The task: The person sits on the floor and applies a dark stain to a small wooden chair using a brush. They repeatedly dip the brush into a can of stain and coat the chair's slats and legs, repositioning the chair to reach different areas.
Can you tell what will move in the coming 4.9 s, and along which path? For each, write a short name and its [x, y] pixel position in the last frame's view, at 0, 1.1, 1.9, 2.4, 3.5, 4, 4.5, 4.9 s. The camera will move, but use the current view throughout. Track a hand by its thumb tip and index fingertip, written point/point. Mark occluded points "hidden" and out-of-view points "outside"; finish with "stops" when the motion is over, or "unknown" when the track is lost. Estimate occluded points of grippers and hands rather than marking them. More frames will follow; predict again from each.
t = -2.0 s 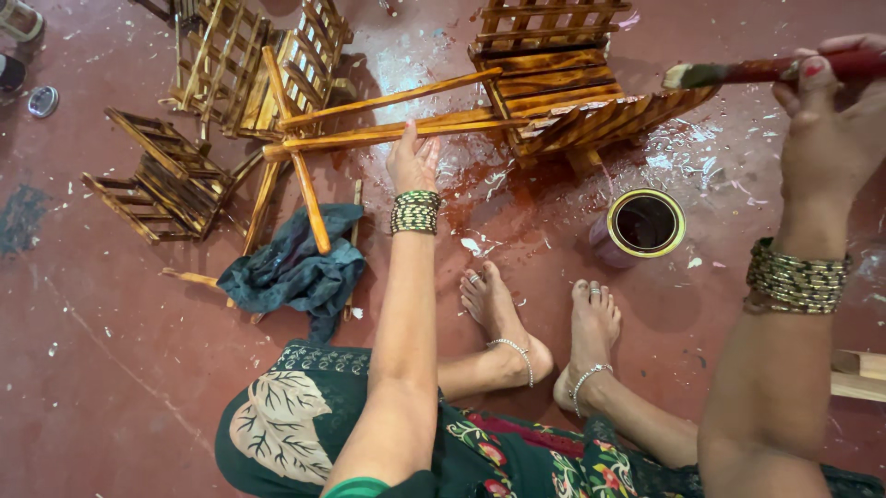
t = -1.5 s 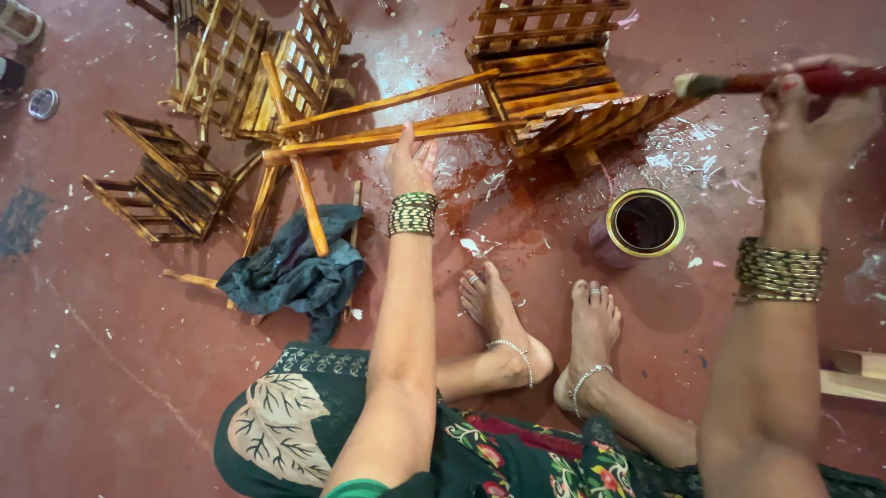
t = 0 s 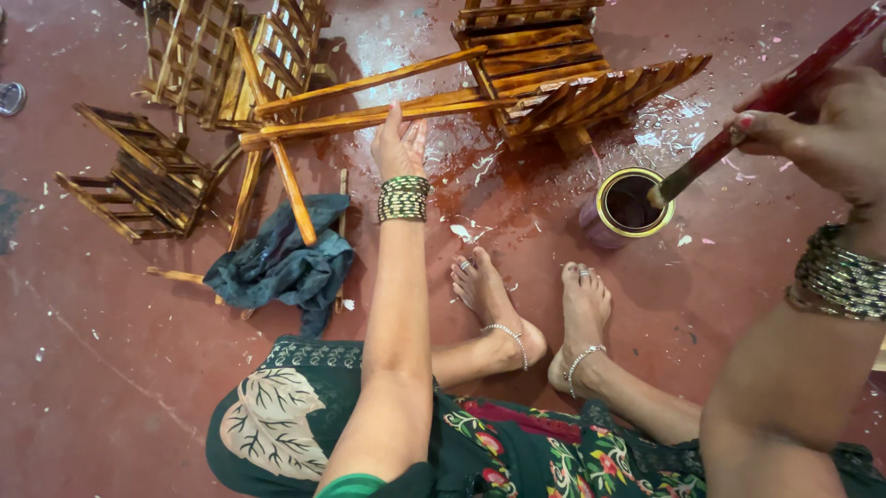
red-handled paintbrush: [768, 101] [750, 62] [766, 63] [751, 60] [651, 153] [684, 139] [716, 131] [746, 140]
right hand: [741, 117]/[742, 116] [805, 41]/[812, 34] [788, 50]/[813, 34] [740, 55]/[752, 44] [642, 168]/[641, 156] [671, 146]/[668, 143] [720, 125]/[716, 125] [777, 119]/[768, 124]

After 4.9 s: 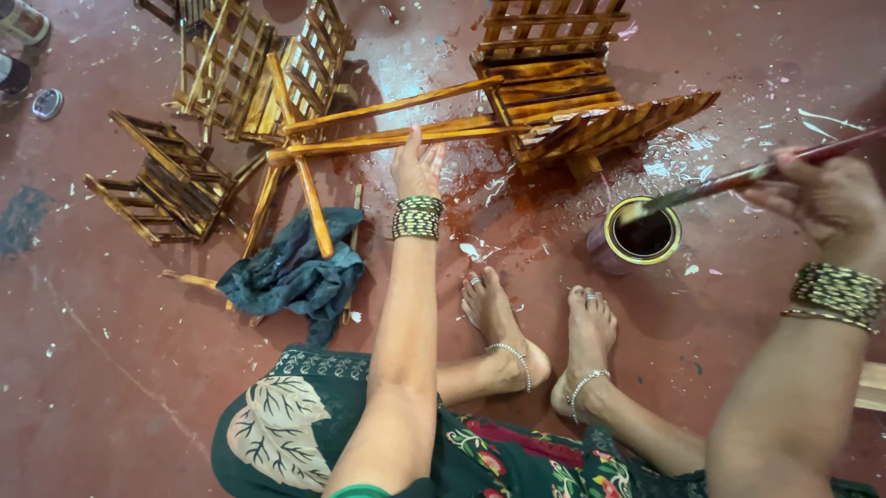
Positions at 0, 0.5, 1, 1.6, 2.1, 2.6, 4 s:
red-handled paintbrush: [755, 174] [759, 105] [776, 105] [796, 96] [787, 113] [794, 113] [754, 127]
right hand: [785, 155]/[777, 159] [815, 95]/[822, 87] [812, 87]/[834, 79] [815, 96]/[845, 94] [813, 98]/[837, 95] [823, 99]/[856, 93] [745, 104]/[755, 104]

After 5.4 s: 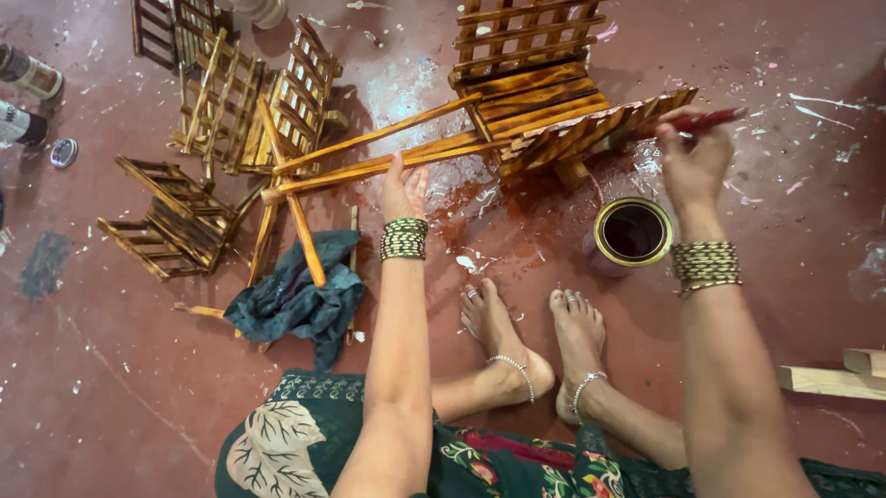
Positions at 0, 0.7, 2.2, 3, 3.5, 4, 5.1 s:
red-handled paintbrush: [685, 125] [681, 101] [648, 122] [645, 95] [590, 125] [514, 173] [514, 135]
small slatted wooden chair with long poles: [523, 118] [524, 117] [524, 117] [528, 105] [521, 103] [533, 100] [549, 93]
left hand: [393, 142]/[399, 143] [395, 142]/[399, 144] [398, 138]/[403, 148] [436, 137]/[430, 118] [442, 136]/[427, 112] [471, 139]/[447, 106] [496, 144]/[476, 109]
right hand: [664, 120]/[664, 116] [661, 112]/[657, 104] [620, 139]/[622, 133] [614, 101]/[629, 91] [575, 132]/[582, 126] [515, 186]/[502, 177] [518, 155]/[505, 142]

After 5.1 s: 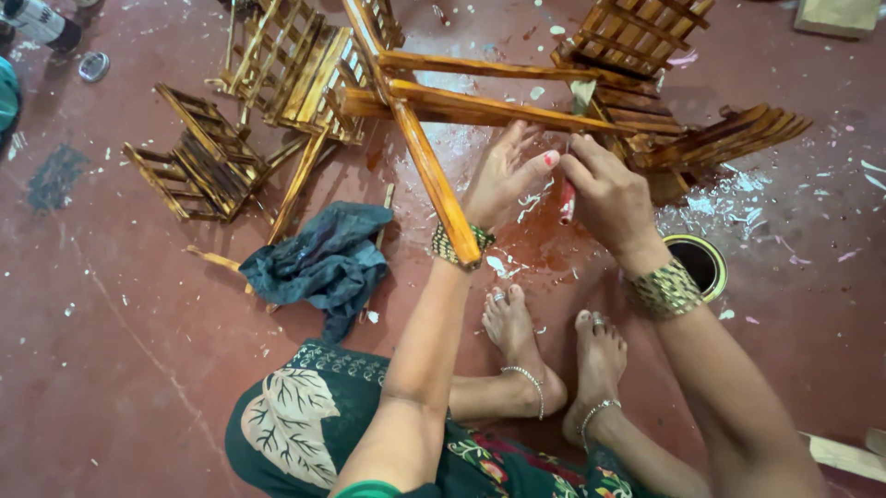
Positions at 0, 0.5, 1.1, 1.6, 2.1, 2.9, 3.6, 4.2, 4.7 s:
red-handled paintbrush: [573, 152] [687, 172] [808, 174] [763, 147] [821, 130] [818, 137] [829, 129] [831, 135] [846, 146]
left hand: [552, 158]/[535, 116] [552, 160]/[522, 122] [575, 167]/[554, 121] [566, 165]/[544, 134] [571, 161]/[549, 132] [569, 160]/[563, 134] [567, 160]/[564, 136] [565, 157]/[564, 132] [564, 157]/[560, 139]
right hand: [571, 173]/[562, 158] [670, 185]/[671, 173] [798, 163]/[800, 157] [744, 151]/[750, 138] [841, 136]/[863, 127] [790, 138]/[809, 120] [820, 147]/[838, 135] [871, 140]/outside [848, 147]/[866, 137]

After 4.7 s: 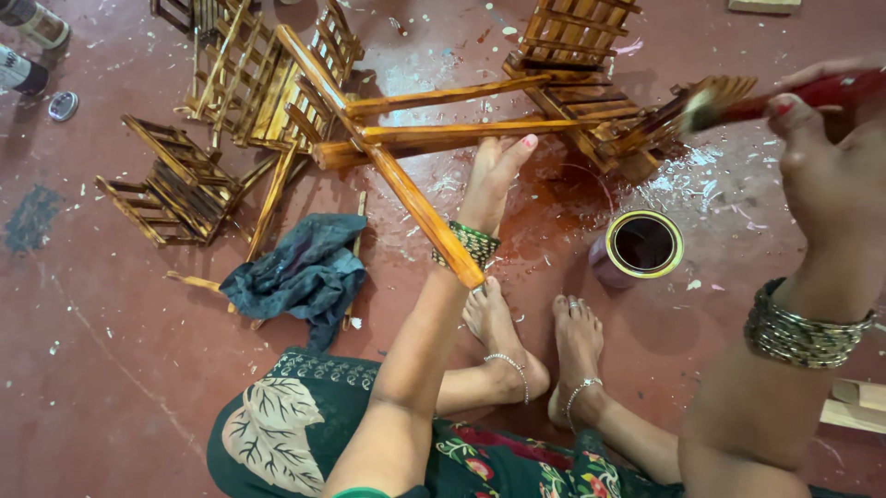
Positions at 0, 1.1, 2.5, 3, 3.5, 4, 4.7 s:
red-handled paintbrush: [786, 98] [797, 72] [669, 80] [602, 16] [629, 63] [560, 57] [522, 56]
small slatted wooden chair with long poles: [577, 109] [578, 111] [524, 110] [502, 94] [495, 127] [477, 123] [440, 126]
left hand: [528, 139]/[525, 124] [497, 138]/[502, 122] [351, 135]/[365, 127] [358, 151]/[371, 143] [318, 175]/[339, 166] [313, 183]/[324, 174] [438, 149]/[417, 142]
right hand: [789, 99]/[803, 88] [846, 96]/[845, 84] [650, 70]/[661, 62] [587, 25]/[588, 15] [604, 63]/[614, 52] [542, 62]/[548, 51] [502, 62]/[507, 46]

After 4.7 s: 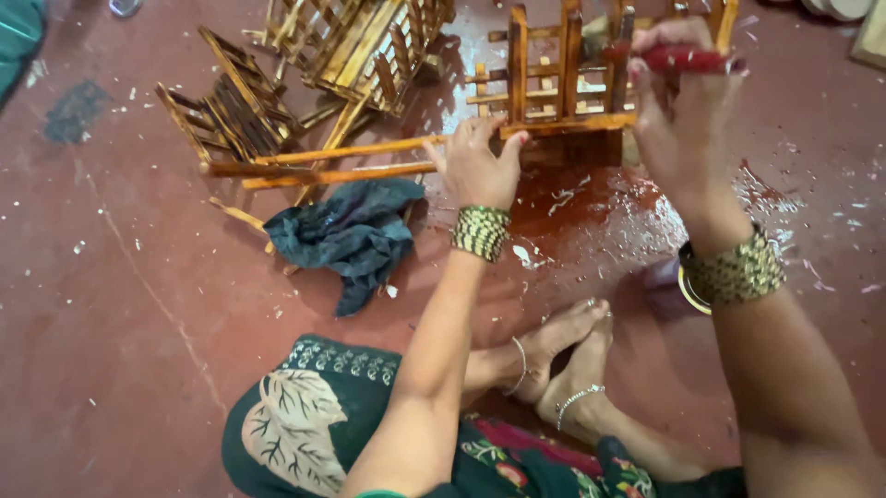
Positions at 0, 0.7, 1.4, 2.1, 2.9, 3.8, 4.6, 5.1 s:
red-handled paintbrush: [662, 57] [785, 258] [773, 225] outside [777, 73] [741, 25] [715, 43] [686, 50]
small slatted wooden chair with long poles: [533, 111] [553, 111] [558, 116] [557, 118] [555, 120] stops
open purple can of stain: [678, 285] [678, 285] [742, 251] stops
left hand: [525, 134]/[503, 121] [515, 107]/[493, 111] [515, 117]/[495, 120] [516, 118]/[496, 122] [532, 118]/[513, 123] [539, 122]/[522, 126] stops
right hand: [636, 58]/[650, 42] [779, 275]/[769, 257] [757, 235]/[755, 225] [885, 194]/[876, 193] [819, 78]/[826, 67] [721, 23]/[739, 12] [680, 42]/[703, 22] [672, 56]/[693, 38]

